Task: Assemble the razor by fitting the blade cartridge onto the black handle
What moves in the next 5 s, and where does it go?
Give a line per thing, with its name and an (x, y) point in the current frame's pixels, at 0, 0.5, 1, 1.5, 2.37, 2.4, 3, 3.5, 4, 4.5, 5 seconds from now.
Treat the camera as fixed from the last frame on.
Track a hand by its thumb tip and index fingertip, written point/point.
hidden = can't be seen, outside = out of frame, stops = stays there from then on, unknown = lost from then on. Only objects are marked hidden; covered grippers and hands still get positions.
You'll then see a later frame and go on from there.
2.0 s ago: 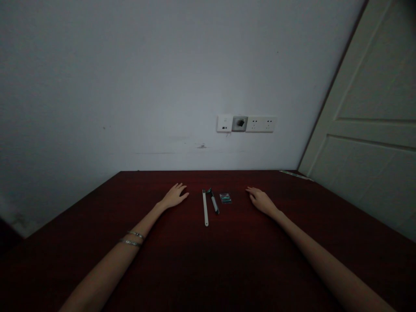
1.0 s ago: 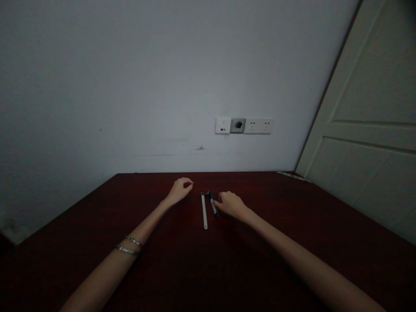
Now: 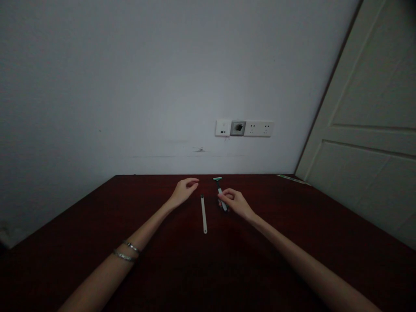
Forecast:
black and grey razor handle: (222, 197) (227, 199) (227, 207) (225, 217) (228, 214) (229, 212) (229, 204) (220, 186) (205, 173) (207, 174) (203, 175)
white toothbrush: (204, 214) (204, 214) (204, 214) (204, 214) (204, 214) (204, 214) (204, 214) (204, 214) (204, 214) (205, 225) (222, 183)
razor blade cartridge: (218, 179) (220, 181) (223, 187) (222, 195) (210, 201) (210, 201) (216, 216) stops
left hand: (198, 184)/(200, 182) (207, 175)/(210, 176) (209, 182)/(218, 187) (213, 189)/(225, 193) (214, 189)/(224, 195) (213, 189)/(223, 196) (214, 187)/(220, 192) (223, 199)/(225, 188) (212, 175)/(213, 176) (214, 177)/(213, 178) (210, 179)/(209, 175)
right hand: (219, 194)/(220, 199) (221, 198)/(222, 197) (228, 192)/(222, 201) (223, 196)/(221, 212) (224, 196)/(224, 211) (225, 195)/(225, 210) (228, 188)/(224, 195) (221, 182)/(223, 180) (215, 194)/(216, 187) (202, 210)/(202, 195) (223, 189)/(218, 185)

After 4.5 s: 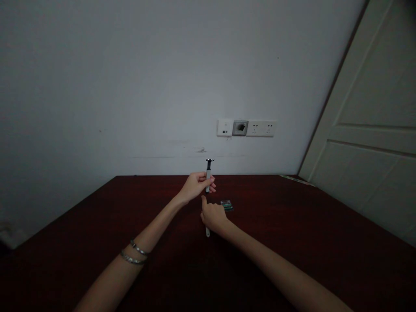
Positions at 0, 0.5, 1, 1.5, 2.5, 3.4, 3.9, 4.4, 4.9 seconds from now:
black and grey razor handle: (209, 176) (205, 177) (208, 188) (209, 188) (207, 188) (215, 194) (214, 191) stops
white toothbrush: (207, 230) (225, 186) (227, 179) (231, 180) (228, 179) (228, 174) (232, 174) (232, 186) (222, 194)
left hand: (216, 179)/(215, 180) (212, 181)/(211, 176) (213, 190)/(215, 189) (214, 190)/(215, 191) (212, 189)/(214, 188) (223, 195)/(218, 191) (221, 193)/(217, 190) (221, 193)/(216, 189) (223, 195)/(220, 190)
right hand: (203, 212)/(203, 196) (225, 190)/(220, 186) (234, 187)/(227, 181) (235, 188)/(228, 183) (232, 186)/(226, 181) (234, 179)/(229, 175) (235, 180)/(230, 176) (228, 183)/(225, 188) (226, 187)/(224, 193)

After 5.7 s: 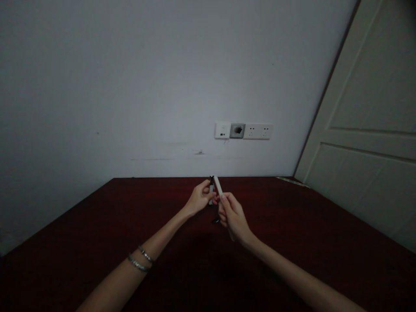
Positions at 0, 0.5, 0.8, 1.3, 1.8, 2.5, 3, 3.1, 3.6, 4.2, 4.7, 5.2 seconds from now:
black and grey razor handle: (211, 190) (212, 190) (209, 189) (209, 190) (209, 195) (209, 194) (208, 187) (208, 187) (206, 187) (204, 185) stops
white toothbrush: (222, 199) (221, 199) (225, 189) (227, 180) (228, 181) (228, 181) (233, 179) (228, 183) (220, 188) (224, 180) (216, 197) (217, 192)
left hand: (220, 194)/(217, 188) (218, 193)/(216, 189) (216, 192)/(214, 188) (215, 192)/(213, 190) (215, 199)/(213, 196) (216, 199)/(214, 196) (211, 195)/(211, 192) (211, 193)/(211, 192) (207, 190)/(211, 189) (209, 190)/(208, 185) stops
right hand: (222, 194)/(220, 199) (218, 197)/(216, 202) (225, 187)/(222, 192) (227, 180)/(231, 188) (228, 181)/(231, 188) (227, 180)/(231, 187) (232, 181)/(236, 188) (228, 184)/(232, 191) (224, 187)/(229, 194) (221, 177)/(220, 184) (213, 184)/(212, 193) (214, 182)/(212, 192)

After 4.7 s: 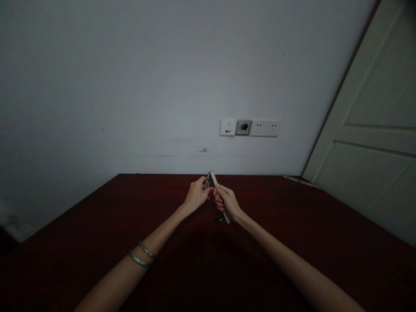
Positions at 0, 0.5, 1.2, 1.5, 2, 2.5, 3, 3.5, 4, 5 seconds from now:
white toothbrush: (220, 196) (221, 191) (227, 178) (234, 180) (225, 192) (223, 198) (219, 199) (220, 195) (217, 195) (236, 189)
right hand: (217, 183)/(216, 192) (218, 181)/(216, 191) (228, 178)/(230, 187) (232, 177)/(231, 186) (224, 183)/(222, 194) (221, 189)/(219, 198) (218, 190)/(216, 199) (218, 188)/(215, 197) (220, 193)/(219, 199) (237, 191)/(239, 195)

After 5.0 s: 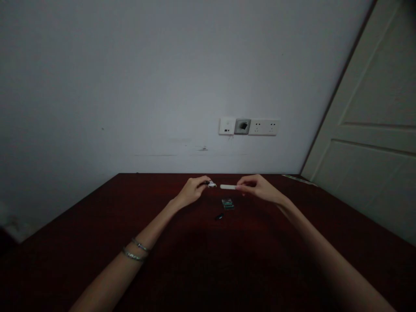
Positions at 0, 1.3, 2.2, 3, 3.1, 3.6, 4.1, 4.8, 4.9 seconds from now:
white toothbrush: (235, 187) (237, 179) (235, 191) (226, 229) (226, 229) (230, 227) stops
razor blade cartridge: hidden hidden hidden hidden hidden hidden (226, 201) (225, 196) (223, 191)
left hand: (206, 186)/(212, 185) (217, 195)/(215, 193) (213, 189)/(211, 186) (214, 189)/(212, 186) (214, 189)/(212, 186) (214, 190)/(211, 188) (214, 191)/(212, 189) (216, 190)/(213, 188) (217, 189)/(213, 188)
right hand: (236, 188)/(237, 193) (237, 181)/(237, 186) (236, 193)/(232, 193) (227, 232)/(219, 231) (227, 233)/(218, 230) (231, 197)/(228, 198) (228, 203)/(227, 204) (229, 194)/(228, 196) (227, 191)/(227, 194)

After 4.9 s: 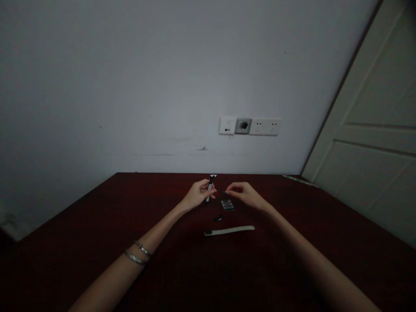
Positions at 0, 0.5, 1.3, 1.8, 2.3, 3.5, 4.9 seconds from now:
black and grey razor handle: (210, 188) (211, 188) (208, 185) (209, 185) (211, 186) (217, 193) (218, 196)
razor blade cartridge: (223, 192) (220, 191) (218, 188) (226, 180) (223, 177) (220, 180) (220, 181)
left hand: (217, 191)/(213, 189) (218, 191)/(215, 188) (215, 187)/(212, 185) (215, 188)/(212, 182) (220, 195)/(215, 189) (225, 202)/(218, 200) (226, 198)/(219, 205)
right hand: (227, 193)/(227, 195) (223, 190)/(221, 192) (226, 194)/(218, 189) (230, 179)/(228, 181) (229, 177)/(226, 178) (226, 180)/(223, 183) (229, 182)/(224, 184)

